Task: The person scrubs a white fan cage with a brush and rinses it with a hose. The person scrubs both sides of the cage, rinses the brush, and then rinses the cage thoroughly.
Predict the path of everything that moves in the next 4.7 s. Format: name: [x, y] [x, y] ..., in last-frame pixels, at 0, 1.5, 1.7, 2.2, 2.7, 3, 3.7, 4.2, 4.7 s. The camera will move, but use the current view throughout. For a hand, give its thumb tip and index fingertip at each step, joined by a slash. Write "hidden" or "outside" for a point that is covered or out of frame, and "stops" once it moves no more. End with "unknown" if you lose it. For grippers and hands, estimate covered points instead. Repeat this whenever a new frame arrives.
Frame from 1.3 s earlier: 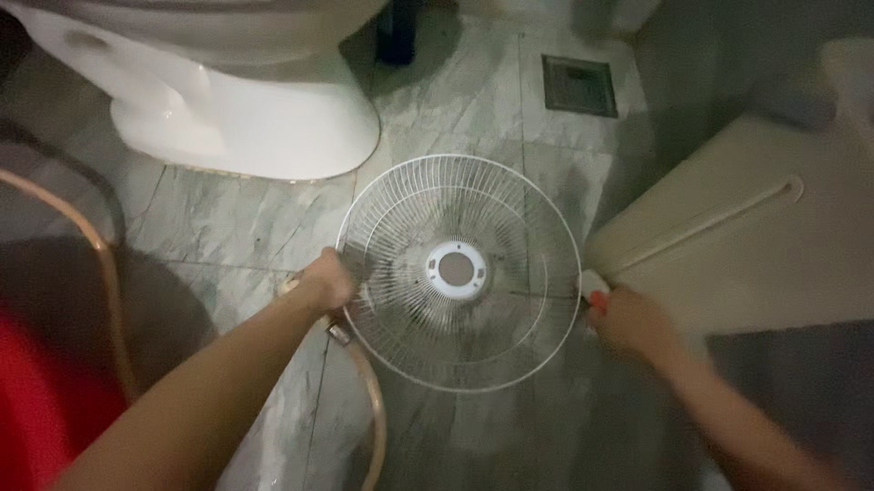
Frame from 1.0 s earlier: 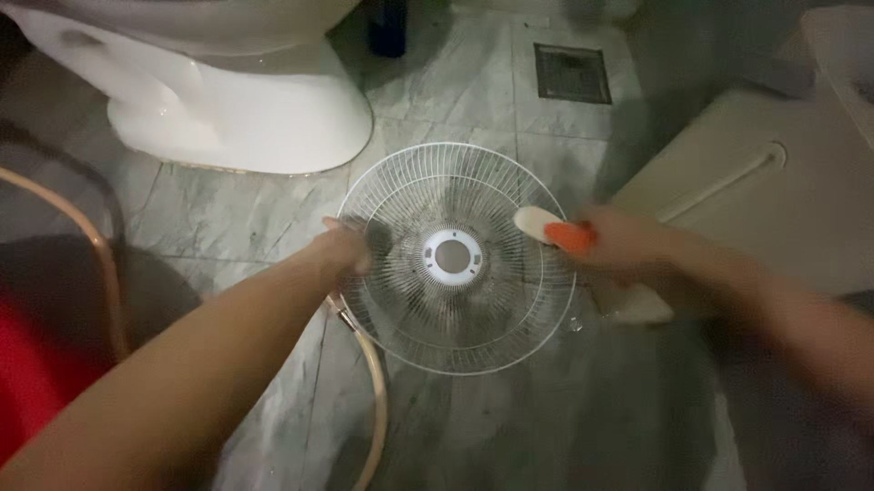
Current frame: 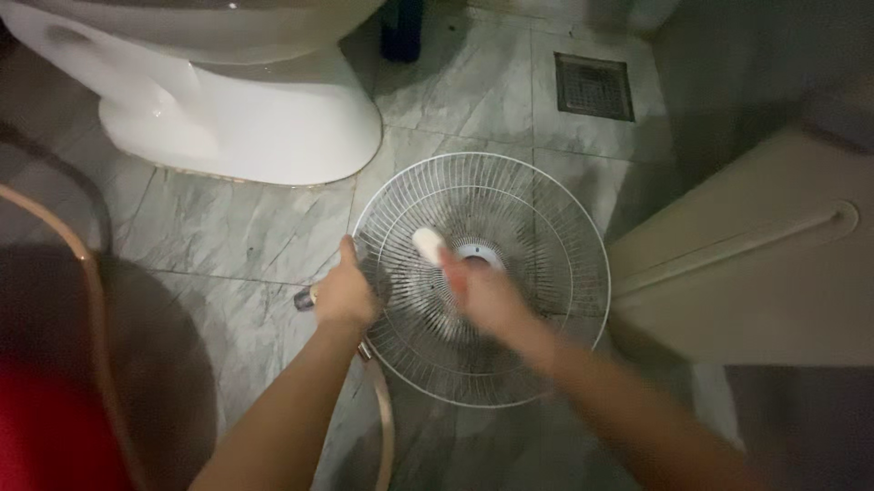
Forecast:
white wire fan cage: [478, 277] [480, 281] [483, 276] [481, 280] [483, 289] [484, 290] [485, 287] [491, 295] [495, 291]
white and orange scrub brush: [447, 263] [499, 213] [457, 234] [479, 245] [483, 257] [533, 226] [450, 275] [468, 262] [470, 252]
left hand: [371, 297]/[339, 235] [376, 290]/[351, 229] [384, 288]/[349, 233] [376, 286]/[349, 233] [380, 290]/[352, 234] [380, 291]/[353, 235] [379, 288]/[352, 234] [385, 290]/[362, 233] [383, 284]/[362, 232]
right hand: [455, 279]/[446, 251] [490, 226]/[489, 222] [454, 245]/[454, 222] [481, 258]/[473, 230] [485, 279]/[485, 245] [531, 242]/[531, 217] [453, 297]/[450, 271] [467, 288]/[462, 264] [479, 265]/[473, 251]

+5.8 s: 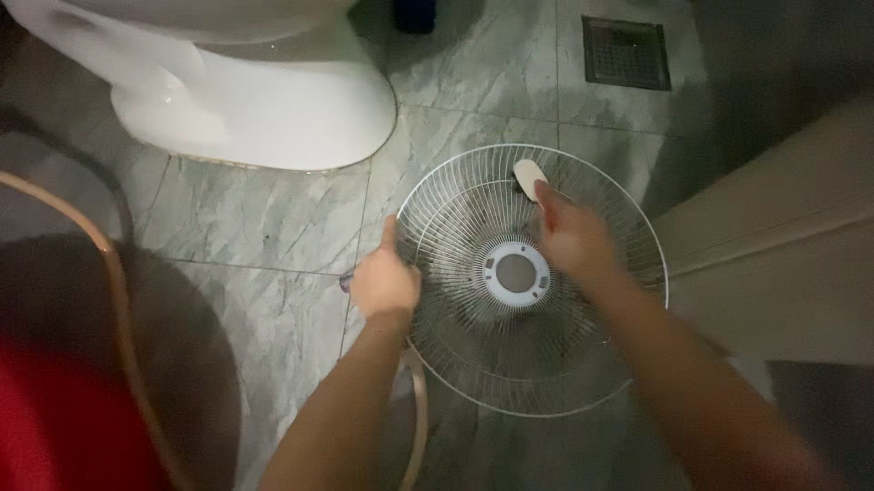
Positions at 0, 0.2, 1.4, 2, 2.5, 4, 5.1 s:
white wire fan cage: [527, 278] [525, 273] [526, 277] [525, 290] [531, 292] [529, 291] [534, 243]
white and orange scrub brush: [542, 198] [483, 239] [463, 310] [491, 327] [488, 280] [515, 377] [724, 268]
left hand: [407, 273]/[387, 216] [405, 268]/[384, 213] [407, 273]/[387, 217] [406, 274]/[394, 217] [414, 273]/[399, 218] [412, 271]/[402, 221] [505, 354]/[493, 345]
right hand: [536, 212]/[538, 196] [487, 263]/[490, 255] [475, 332]/[462, 302] [505, 353]/[488, 326] [498, 307]/[484, 266] [530, 397]/[497, 366] [745, 306]/[720, 260]

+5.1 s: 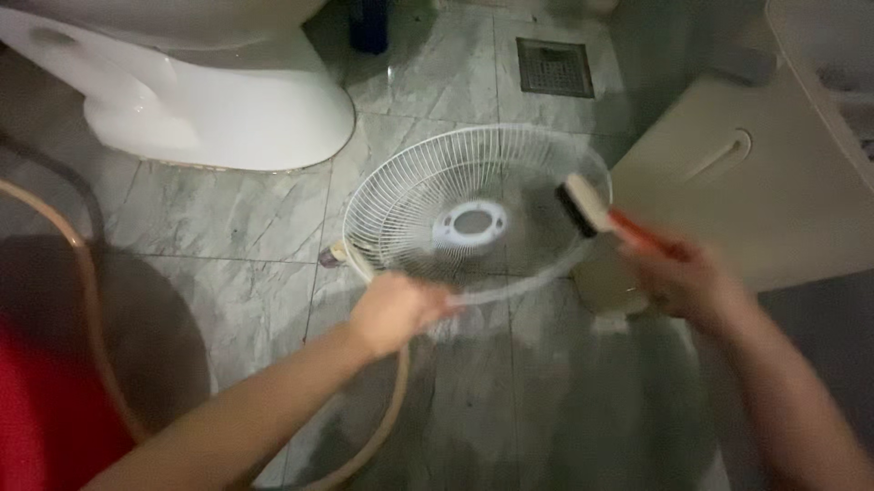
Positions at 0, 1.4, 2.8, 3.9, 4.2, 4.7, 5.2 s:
white wire fan cage: [475, 217] [471, 226] [504, 113] [460, 251] stops
white and orange scrub brush: [619, 225] [554, 325] [593, 178] [482, 241] [464, 223] [405, 265] [424, 220]
left hand: [455, 310]/[447, 307] [361, 289]/[345, 276] [463, 185]/[463, 213] [429, 320]/[370, 236] [428, 325]/[368, 239] [429, 323]/[365, 239] [424, 328]/[364, 233]
right hand: [633, 250]/[618, 221] [522, 314]/[519, 315] [577, 199]/[574, 196] [481, 251]/[482, 249] [455, 241]/[456, 236] [421, 259]/[414, 238] [427, 220]/[436, 218]

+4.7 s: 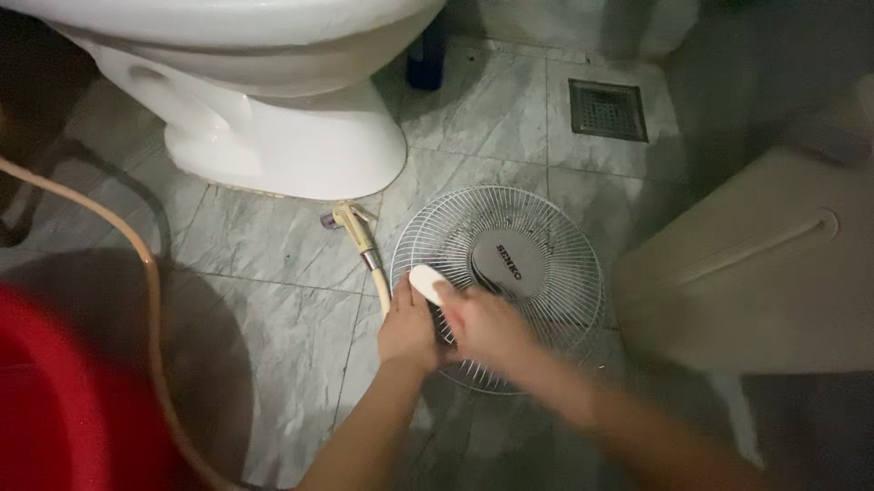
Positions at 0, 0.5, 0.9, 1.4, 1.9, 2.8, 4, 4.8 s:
white and orange scrub brush: [442, 300] [464, 257] [452, 279] [446, 268] [505, 247] [502, 223] [490, 266] [487, 270]
left hand: [464, 361]/[405, 272] [459, 365]/[404, 266] [460, 369]/[402, 265] [459, 371]/[401, 265] [455, 371]/[402, 269] [449, 374]/[401, 266] stops
right hand: [459, 296]/[453, 274] [467, 257]/[475, 254] [467, 281]/[471, 287] [453, 271]/[446, 255] [501, 261]/[506, 255] [500, 228]/[501, 226] [493, 274]/[495, 282] [482, 277]/[485, 272]

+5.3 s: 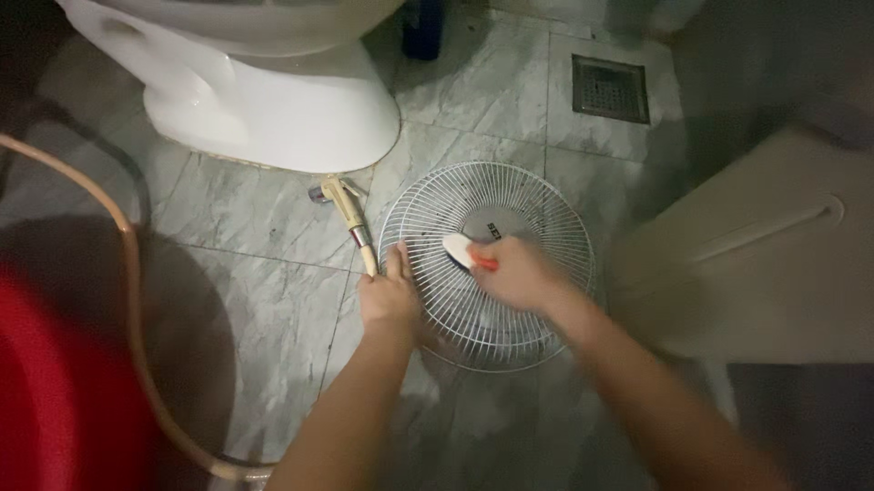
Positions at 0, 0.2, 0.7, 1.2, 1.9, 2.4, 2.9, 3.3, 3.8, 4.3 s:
white and orange scrub brush: [475, 258] [517, 204] [579, 263] [511, 306] [598, 290] [598, 262] [561, 266] [567, 252] [576, 256] [548, 257]
left hand: [435, 353]/[397, 243] [436, 356]/[395, 245] [440, 348]/[399, 239] [430, 336]/[396, 238] [438, 351]/[402, 239] [438, 349]/[397, 237] [441, 347]/[398, 240] [449, 346]/[408, 244] [458, 343]/[409, 246] [499, 321]/[438, 221]
right hand: [480, 273]/[474, 252] [515, 215]/[516, 204] [576, 280]/[581, 268] [518, 331]/[516, 298] [589, 302]/[593, 304] [592, 272]/[597, 265] [545, 282]/[548, 278] [560, 261]/[564, 242] [568, 266]/[574, 258] [546, 257]/[550, 269]

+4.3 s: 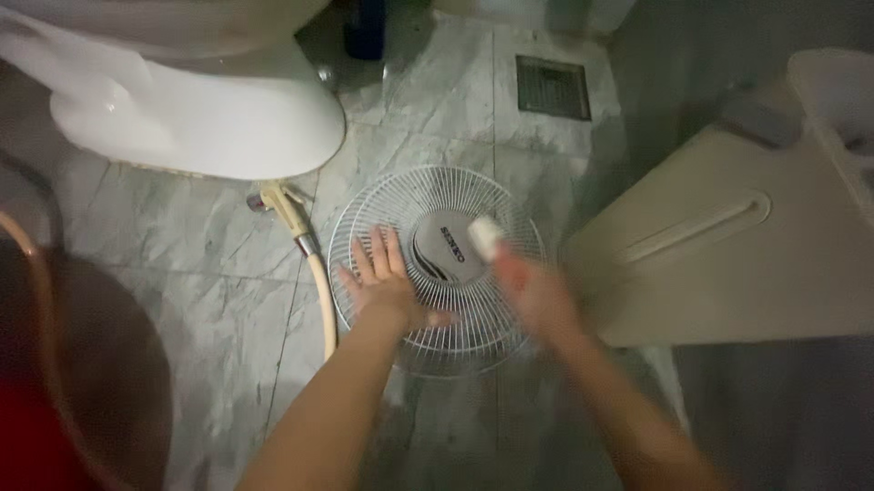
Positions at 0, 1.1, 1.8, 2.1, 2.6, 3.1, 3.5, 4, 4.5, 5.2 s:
white and orange scrub brush: [501, 258] [436, 251] [520, 214] [484, 240] [518, 208] [548, 217] [504, 244] [491, 204] [516, 187] [450, 191]
right hand: [499, 258]/[504, 270] [433, 257]/[437, 263] [506, 224]/[508, 228] [481, 249]/[484, 237] [514, 215]/[526, 210] [546, 222]/[550, 222] [504, 245]/[506, 271] [492, 213]/[499, 195] [515, 196]/[517, 192] [443, 192]/[446, 187]

